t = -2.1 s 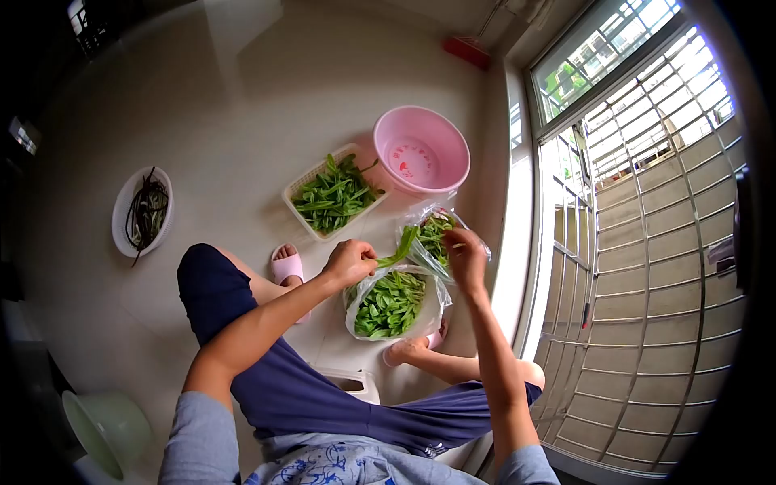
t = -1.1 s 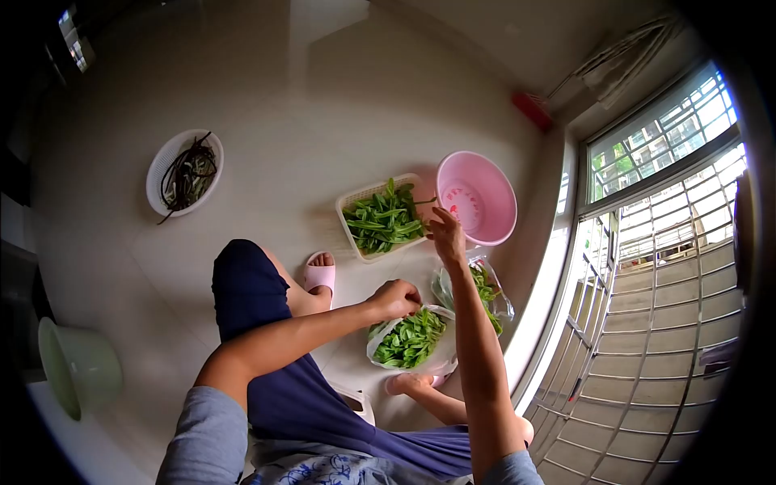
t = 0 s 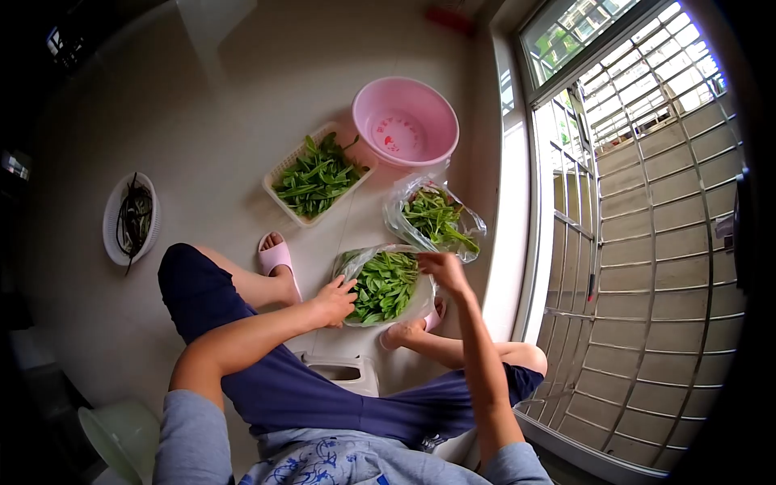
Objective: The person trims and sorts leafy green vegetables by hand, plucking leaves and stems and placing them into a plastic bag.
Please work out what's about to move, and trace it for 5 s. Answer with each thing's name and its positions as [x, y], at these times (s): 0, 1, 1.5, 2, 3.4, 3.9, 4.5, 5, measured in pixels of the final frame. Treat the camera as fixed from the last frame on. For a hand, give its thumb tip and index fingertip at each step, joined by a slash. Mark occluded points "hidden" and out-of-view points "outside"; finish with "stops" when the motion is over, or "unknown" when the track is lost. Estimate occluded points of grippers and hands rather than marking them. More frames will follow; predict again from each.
green vegetable stalk with long leaves: hidden [387, 277] [380, 287] [383, 286] [429, 304] [405, 316] [402, 335] [385, 338]
left hand: [341, 327]/[348, 308] [379, 295]/[400, 281] [401, 342]/[432, 342] [385, 326]/[406, 318] [404, 287]/[395, 280] [396, 286]/[397, 282] [398, 307]/[401, 300] [397, 307]/[400, 305]
right hand: [424, 261]/[420, 256] [403, 275]/[409, 269] [394, 312]/[394, 301] [391, 314]/[388, 303] [467, 290]/[466, 283] [447, 276]/[439, 268] [417, 316]/[411, 314] [414, 314]/[411, 317]

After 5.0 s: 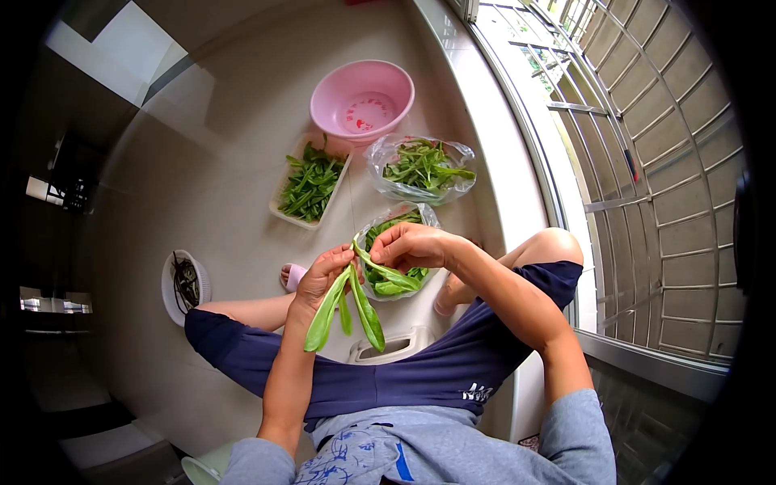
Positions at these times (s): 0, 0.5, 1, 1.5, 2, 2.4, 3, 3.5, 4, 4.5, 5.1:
green vegetable stalk with long leaves: [354, 289] [356, 274] [359, 265] [373, 270] [382, 268] [379, 264] [379, 274] [384, 271] [381, 260] [372, 263] [380, 254]
left hand: [352, 254]/[359, 252] [345, 243]/[348, 239] [340, 241]/[341, 237] [350, 242]/[350, 242] [353, 239]/[349, 236] [347, 237]/[342, 240] [357, 250]/[350, 251] [353, 249]/[348, 247] [351, 241]/[345, 239] [339, 238]/[337, 237] [342, 232]/[338, 228]
right hand: [376, 256]/[375, 260] [377, 255]/[375, 259] [372, 238]/[370, 240] [367, 252]/[369, 257] [372, 238]/[380, 243] [381, 217]/[380, 227] [364, 259]/[369, 262] [365, 252]/[368, 259] [369, 236]/[367, 245] [354, 250]/[362, 257] [367, 229]/[364, 231]

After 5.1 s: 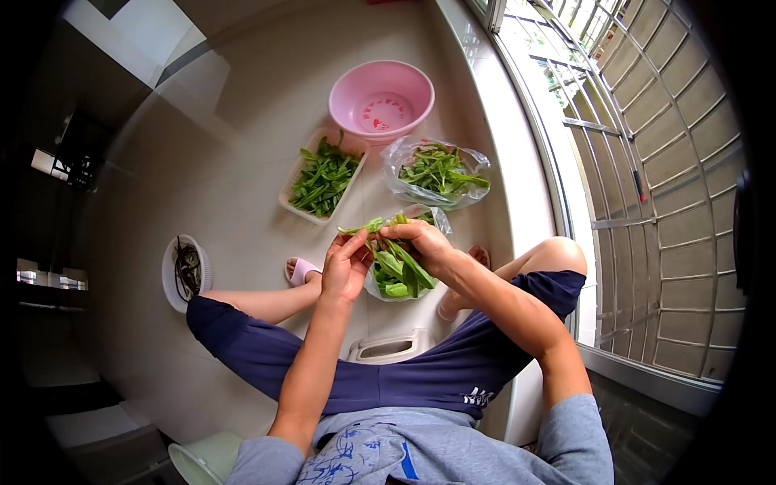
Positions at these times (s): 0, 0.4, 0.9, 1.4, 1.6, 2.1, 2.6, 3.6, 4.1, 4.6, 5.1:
green vegetable stalk with long leaves: [398, 257] [424, 237] [394, 276] [437, 218] [496, 186] [455, 205] hidden hidden hidden hidden hidden
large leafy green vegetable stalk: hidden hidden hidden hidden hidden hidden hidden hidden [411, 253] [427, 263] [408, 264]
left hand: [360, 232]/[356, 227] [341, 236]/[346, 240] [331, 248]/[339, 245] [368, 213]/[371, 212] [402, 167]/[411, 171] [317, 226]/[319, 227] [371, 280]/[380, 263] [375, 304]/[387, 287] [370, 281]/[373, 275] [379, 286]/[380, 275] [390, 288]/[390, 280]
right hand: [386, 231]/[383, 232] [408, 206]/[407, 217] [373, 272]/[382, 276] [429, 195]/[428, 197] [501, 153]/[496, 155] [447, 177]/[444, 172] [325, 145]/[335, 151] [409, 284]/[402, 272] [430, 238]/[425, 224] [420, 238]/[421, 229] [414, 252]/[414, 241]

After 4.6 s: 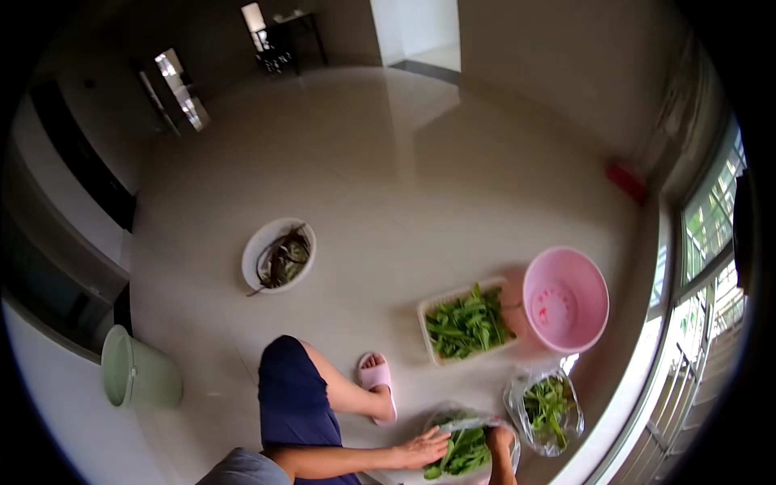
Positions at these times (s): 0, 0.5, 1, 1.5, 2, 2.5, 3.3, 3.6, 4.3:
large leafy green vegetable stalk: [470, 449] [464, 450] [450, 466] [450, 473] [454, 481] [455, 484] outside outside outside
left hand: [432, 457]/[441, 449] [433, 456]/[439, 450] [433, 461]/[453, 451] [458, 461]/[470, 455] [458, 467]/[469, 463] [459, 471]/[473, 452] [477, 465]/[477, 464] [470, 459]/[471, 460] [466, 455]/[467, 456]
right hand: [485, 428]/[492, 421] [477, 447]/[484, 438] [459, 465]/[464, 459] [468, 471]/[465, 466] [474, 472]/[477, 466] [480, 470]/[478, 465] [482, 474]/[473, 469] outside/[479, 479] outside/[495, 474]

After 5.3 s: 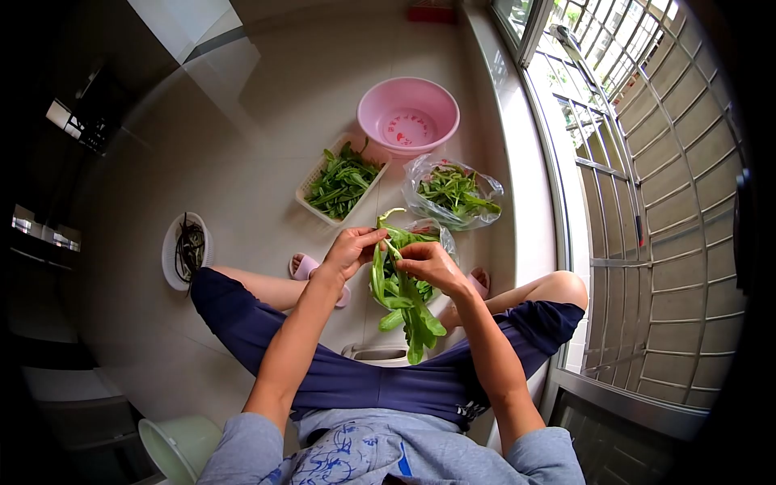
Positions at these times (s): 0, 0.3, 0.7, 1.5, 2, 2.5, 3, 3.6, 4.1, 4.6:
large leafy green vegetable stalk: [404, 291] [405, 290] [407, 282] [405, 271] [418, 277] [443, 238] [522, 215] [424, 260] [421, 269] [417, 273]
left hand: [382, 230]/[386, 235] [381, 229]/[386, 233] [377, 225]/[378, 230] [369, 219]/[370, 225] [405, 220]/[406, 229] [429, 198]/[434, 205] [431, 161]/[425, 189] [432, 210]/[430, 209] [408, 222]/[414, 223] [409, 227]/[415, 221]
right hand: [399, 263]/[397, 261] [400, 262]/[399, 261] [410, 283]/[405, 274] [421, 269]/[411, 270] [412, 242]/[414, 236] [468, 193]/[462, 195] [568, 169]/[562, 170] [440, 194]/[434, 198] [428, 233]/[428, 242] [413, 238]/[416, 245]

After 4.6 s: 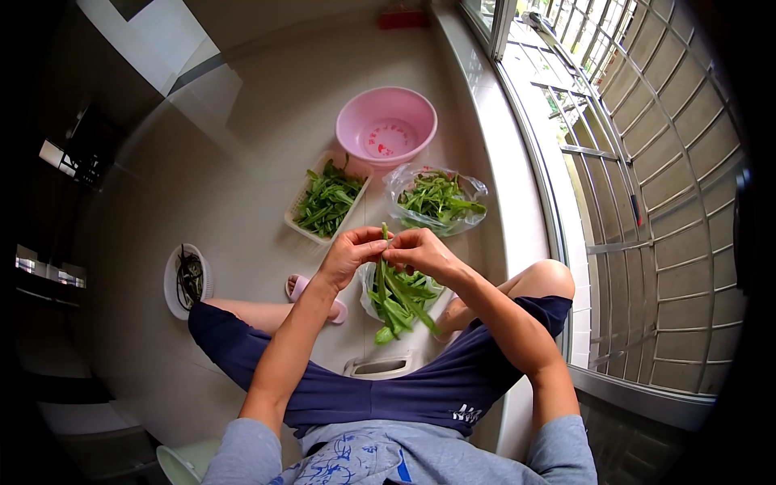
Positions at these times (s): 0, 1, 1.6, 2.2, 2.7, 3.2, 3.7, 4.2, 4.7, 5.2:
large leafy green vegetable stalk: [395, 289] [377, 293] [373, 297] [375, 274] [369, 266] [365, 257] [367, 268] [393, 288] [388, 295] [379, 293]
left hand: [382, 243]/[389, 237] [366, 259]/[374, 240] [352, 246]/[353, 248] [334, 236]/[336, 236] [322, 239]/[324, 236] [323, 248]/[324, 248] [332, 259]/[333, 255] [361, 265]/[362, 260] [358, 262]/[362, 254] [335, 251]/[338, 247]
right hand: [387, 254]/[392, 260] [383, 259]/[382, 265] [408, 225]/[409, 229] [451, 173]/[460, 179] [409, 254]/[405, 253] [435, 206]/[430, 203] [457, 174]/[451, 163] [372, 269]/[371, 260] [370, 263]/[368, 266] [390, 216]/[392, 222]

